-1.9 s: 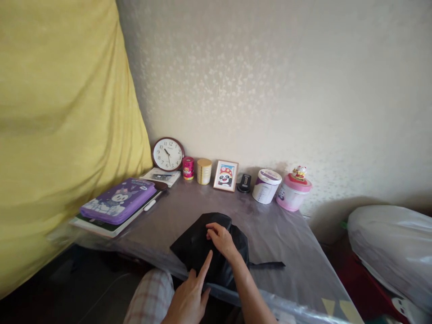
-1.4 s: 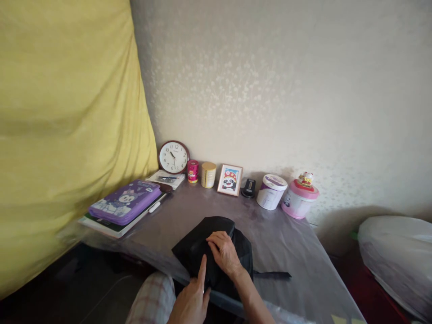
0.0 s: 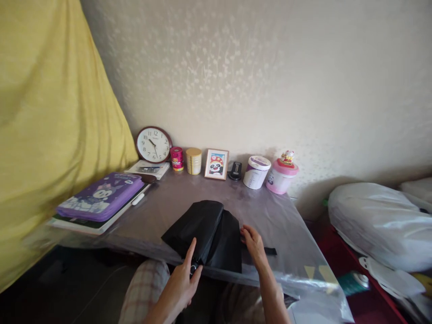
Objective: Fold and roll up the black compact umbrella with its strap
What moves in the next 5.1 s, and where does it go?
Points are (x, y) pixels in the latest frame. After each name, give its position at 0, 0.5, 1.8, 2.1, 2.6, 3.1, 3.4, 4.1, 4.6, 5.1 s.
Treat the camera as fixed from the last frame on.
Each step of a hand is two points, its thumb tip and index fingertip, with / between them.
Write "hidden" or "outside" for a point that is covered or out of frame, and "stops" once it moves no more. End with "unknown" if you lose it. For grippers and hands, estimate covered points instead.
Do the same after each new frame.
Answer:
right hand: (244, 229)/(241, 226) (241, 223)/(236, 223) (209, 210)/(213, 204) (205, 212)/(206, 206) (204, 218)/(200, 212) (212, 213)/(207, 211) (242, 214)/(238, 210) (238, 222)/(236, 221) (231, 231)/(226, 226) (233, 230)/(235, 223)

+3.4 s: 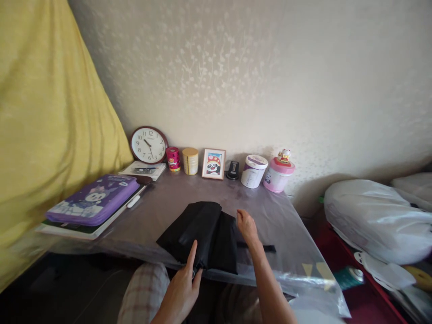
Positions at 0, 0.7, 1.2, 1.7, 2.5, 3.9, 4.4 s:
left hand: (198, 268)/(193, 243) (199, 267)/(192, 244) (199, 266)/(192, 245) (199, 268)/(191, 245) (199, 267)/(192, 244) (199, 271)/(192, 252) (198, 271)/(183, 246)
right hand: (239, 214)/(235, 210) (236, 222)/(234, 220) (229, 231)/(224, 226) (231, 230)/(233, 222) (232, 216)/(231, 221) (209, 210)/(210, 206) (200, 226)/(196, 223)

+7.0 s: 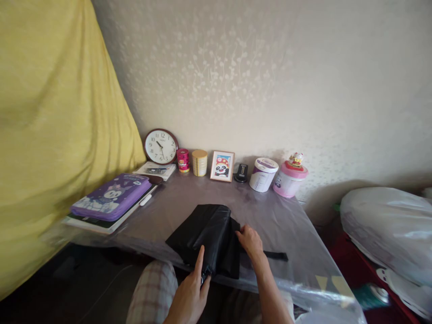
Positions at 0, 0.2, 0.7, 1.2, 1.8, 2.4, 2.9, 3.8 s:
left hand: (206, 274)/(201, 248) (206, 275)/(200, 248) (205, 276)/(200, 248) (206, 274)/(200, 247) (204, 263)/(192, 242) stops
right hand: (238, 232)/(241, 232) (238, 231)/(240, 233) (239, 232)/(241, 232) (240, 229)/(237, 229) (242, 234)/(245, 225) (217, 278)/(213, 263) (246, 248)/(243, 243) (226, 222)/(231, 215)

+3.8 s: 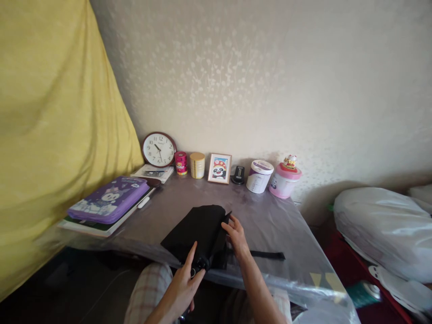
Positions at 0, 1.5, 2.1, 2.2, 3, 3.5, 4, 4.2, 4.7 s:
black compact umbrella: (204, 240) (203, 241) (203, 239) (204, 239) (207, 236) (213, 234) (212, 238) (213, 239) (217, 240)
left hand: (204, 265)/(193, 242) (202, 272)/(197, 246) (206, 271)/(198, 247) (209, 273)/(201, 247) (207, 283)/(213, 249) unknown
right hand: (223, 222)/(228, 215) (216, 227)/(211, 222) (221, 229)/(223, 223) (219, 229)/(222, 222) (216, 221)/(228, 217) (227, 222)/(231, 218) (221, 225)/(234, 218) (218, 227)/(235, 217) (223, 229)/(234, 220)

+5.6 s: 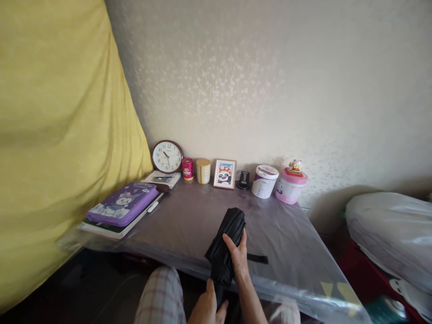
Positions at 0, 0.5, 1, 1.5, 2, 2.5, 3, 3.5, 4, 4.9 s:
black compact umbrella: (225, 248) (227, 249) (228, 249) (227, 251) (228, 251) (227, 247) (221, 251) (219, 257) (216, 263) (216, 269)
left hand: (224, 301)/(215, 280) (230, 297)/(228, 291) (233, 299)/(232, 310) (222, 302)/(220, 291) (226, 305)/(219, 296) (223, 277)/(207, 251) (226, 272)/(226, 263) (227, 277)/(226, 272) (222, 278)/(221, 276) (221, 281)/(219, 287)
right hand: (227, 234)/(242, 225) (229, 234)/(241, 225) (233, 234)/(234, 228) (234, 234)/(233, 229) (237, 235)/(229, 233) (230, 236)/(234, 230) (223, 240)/(224, 234) (225, 232)/(225, 228) (234, 229)/(218, 231) unknown

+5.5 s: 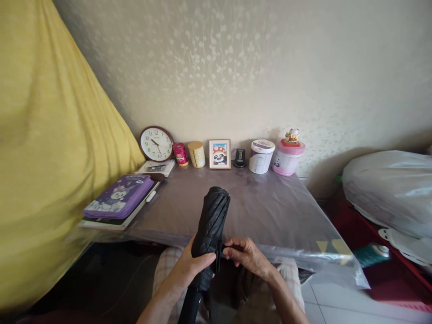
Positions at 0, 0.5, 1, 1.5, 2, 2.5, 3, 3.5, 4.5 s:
black compact umbrella: (207, 241) (205, 239) (205, 239) (204, 236) (208, 240) (209, 244) (211, 245) (211, 247) (216, 243)
left hand: (216, 254)/(212, 244) (214, 249)/(212, 243) (214, 249)/(211, 244) (210, 245)/(209, 243) (218, 249)/(214, 238) (218, 254)/(215, 242) (219, 258)/(216, 245) (218, 254)/(217, 248) (221, 255)/(204, 236)
right hand: (226, 249)/(224, 253) (228, 251)/(224, 237) (232, 241)/(230, 239) (237, 244)/(233, 245) (229, 251)/(217, 251) (226, 250)/(217, 253) (222, 248)/(221, 247) (223, 244)/(224, 245) (225, 218)/(223, 216)

